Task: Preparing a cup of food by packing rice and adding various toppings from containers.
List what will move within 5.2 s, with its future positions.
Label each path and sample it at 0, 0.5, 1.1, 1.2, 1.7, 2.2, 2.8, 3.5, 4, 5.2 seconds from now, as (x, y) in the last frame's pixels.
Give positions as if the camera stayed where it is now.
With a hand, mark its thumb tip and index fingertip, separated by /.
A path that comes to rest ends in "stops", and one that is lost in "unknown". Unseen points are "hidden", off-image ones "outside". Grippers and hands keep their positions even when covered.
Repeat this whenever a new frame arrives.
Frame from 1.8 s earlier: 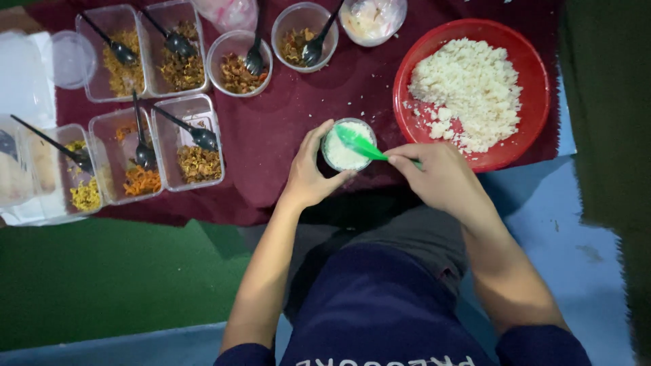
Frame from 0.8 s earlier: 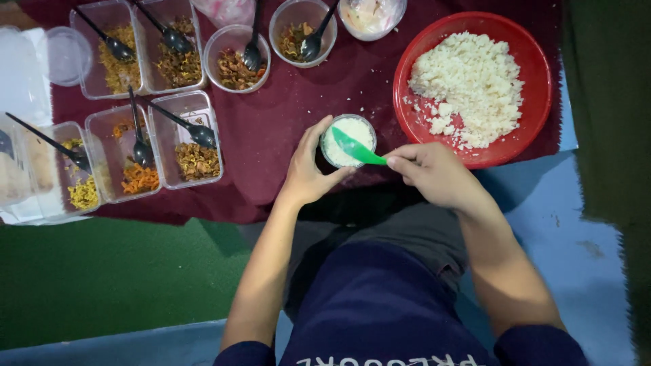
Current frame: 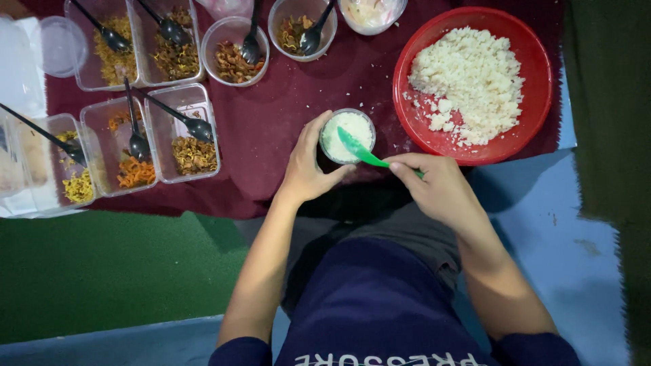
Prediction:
green plastic rice spoon: (366, 155) (367, 147) (377, 155) (374, 153) (366, 144) (365, 141) (366, 144) (362, 149) (366, 141) (359, 142)
right hand: (393, 163)/(381, 158) (386, 164)/(372, 161) (399, 172)/(392, 162) (395, 169)/(389, 161) (386, 156)/(378, 155) (388, 151)/(383, 150) (387, 157)/(378, 154) (386, 160)/(376, 155) (390, 156)/(381, 152) (382, 154)/(373, 154)

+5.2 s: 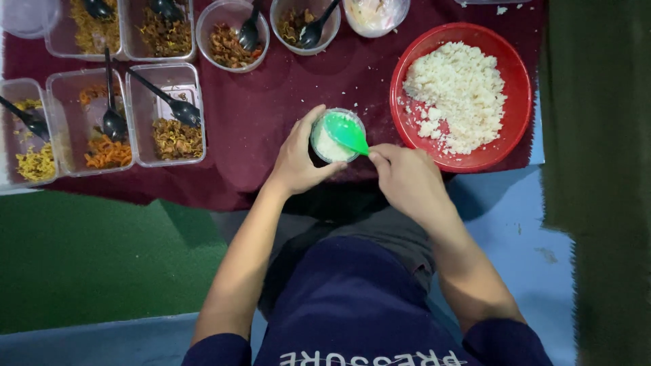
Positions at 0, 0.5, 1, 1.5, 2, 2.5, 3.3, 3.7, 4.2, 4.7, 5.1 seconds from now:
green plastic rice spoon: (353, 139) (354, 148) (358, 139) (353, 139) (355, 136) (353, 134) (362, 142) (362, 143) (356, 157) (353, 155) (356, 141)
right hand: (375, 153)/(365, 152) (379, 154)/(368, 153) (381, 152)/(368, 150) (376, 154)/(367, 151) (377, 144)/(375, 151) (377, 141)/(381, 155) (386, 146)/(380, 144) (388, 147)/(382, 145) (380, 164)/(374, 160) (378, 163)/(371, 161) (380, 164)/(366, 151)

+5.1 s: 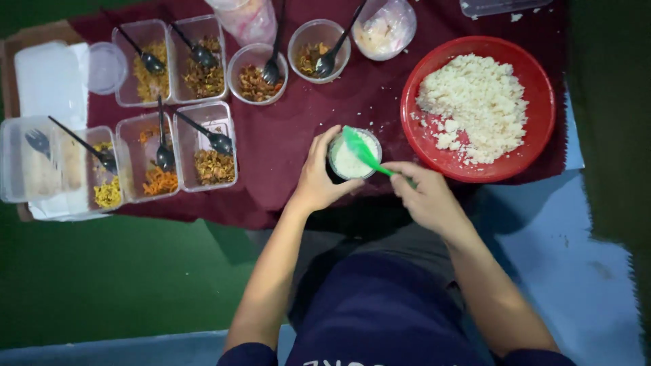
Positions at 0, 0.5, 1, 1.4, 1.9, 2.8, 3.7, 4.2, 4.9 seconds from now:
green plastic rice spoon: (369, 158) (361, 166) (356, 170) (357, 164) (353, 170) (362, 163) (350, 167) (347, 175) (364, 156)
right hand: (394, 178)/(380, 166) (391, 185)/(376, 176) (388, 183)/(375, 175) (381, 184)/(370, 175) (379, 186)/(367, 181) (384, 182)/(373, 174) (381, 182)/(365, 178) (374, 191)/(361, 184) (386, 176)/(374, 169)

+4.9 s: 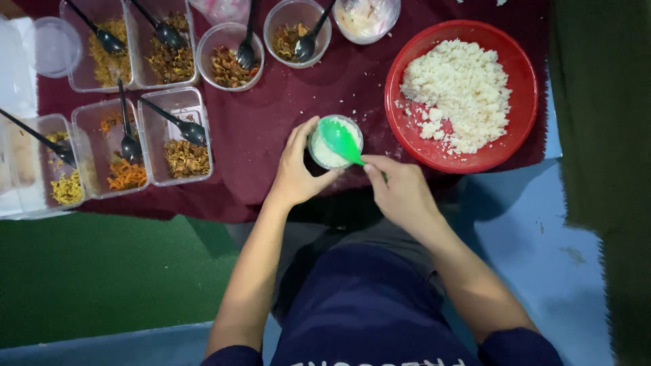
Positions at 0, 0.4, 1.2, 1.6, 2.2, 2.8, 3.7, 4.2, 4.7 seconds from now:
green plastic rice spoon: (348, 147) (354, 143) (346, 150) (346, 147) (336, 159) (336, 154) (446, 151) (462, 144) (501, 112)
small clear cup of rice: (335, 142) (336, 143) (334, 143) (334, 142) (331, 144) (332, 144) (323, 148) (339, 152) (395, 129)
red bowl of rice: (461, 97) (461, 97) (461, 97) (461, 97) (461, 97) (461, 97) (461, 97) (461, 100) (513, 69)
left hand: (340, 173)/(317, 118) (338, 173)/(317, 117) (344, 174)/(317, 117) (340, 173)/(313, 116) (340, 173)/(314, 119) (340, 175)/(313, 118) (343, 172)/(315, 119) (348, 172)/(325, 115) (398, 152)/(370, 91)
right hand: (370, 168)/(358, 161) (372, 158)/(360, 152) (370, 174)/(357, 165) (374, 169)/(361, 160) (364, 180)/(351, 171) (366, 173)/(353, 164) (530, 146)/(504, 153) (501, 133)/(496, 133) (537, 115)/(531, 111)

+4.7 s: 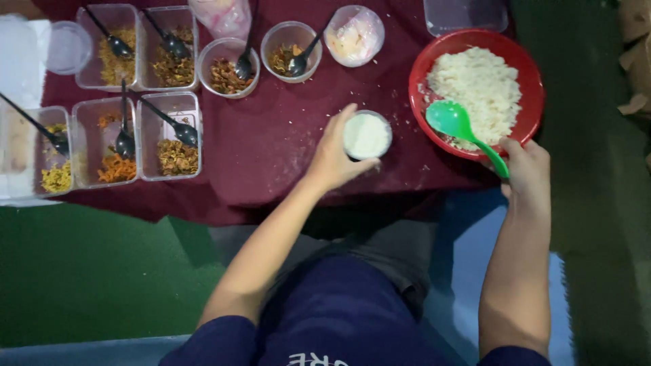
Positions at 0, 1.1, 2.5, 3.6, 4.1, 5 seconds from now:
left hand: (375, 164)/(352, 106) (392, 222)/(364, 161) (318, 189)/(303, 145) (285, 125)/(279, 126) (312, 111)/(309, 107) (305, 26)/(299, 33)
right hand: (502, 140)/(497, 136) (434, 224)/(434, 214) (325, 174)/(327, 150) (375, 33)/(374, 33) (388, 21)/(384, 18) (378, 30)/(393, 5)

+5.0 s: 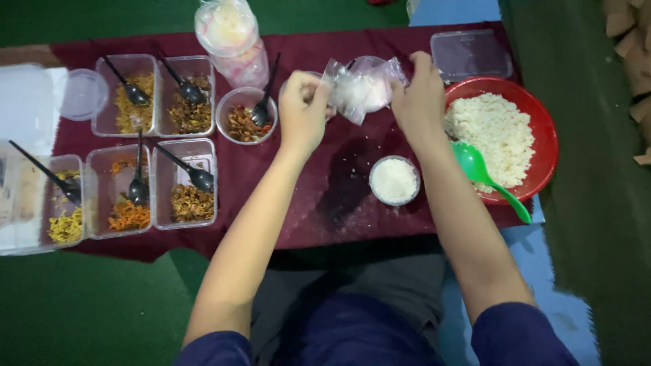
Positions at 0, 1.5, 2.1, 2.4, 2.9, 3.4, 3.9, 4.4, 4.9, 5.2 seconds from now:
round clear tub of brown topping: (308, 102) (308, 102) (308, 102) (308, 102) (308, 102) (308, 102) (308, 102) (309, 131) (313, 197) (313, 197)
black plastic spoon: (325, 98) (325, 98) (325, 98) (325, 98) (325, 98) (325, 98) (325, 98) (329, 117) (339, 186) (338, 189)
small clear plastic pouch: (346, 89) (329, 230) (331, 226) (328, 231) (331, 234) (314, 221) (305, 220) (269, 218) (267, 195) (282, 189)
pack of clear plastic pouches: (382, 79) (368, 102) stops
left hand: (328, 84)/(322, 90) (322, 233)/(327, 227) (332, 236)/(329, 236) (327, 234)/(326, 237) (316, 249)/(324, 244) (310, 224)/(313, 224) (308, 230)/(305, 226) (271, 233)/(269, 229) (267, 210)/(268, 207) (276, 200)/(278, 197)
right hand: (395, 82)/(410, 60) (330, 230)/(331, 215) (329, 234)/(332, 224) (333, 228)/(329, 223) (340, 235)/(334, 230) (335, 233)/(338, 214) (326, 157)/(329, 151) (336, 137)/(339, 153) (359, 178)/(372, 177) (353, 170)/(356, 175)

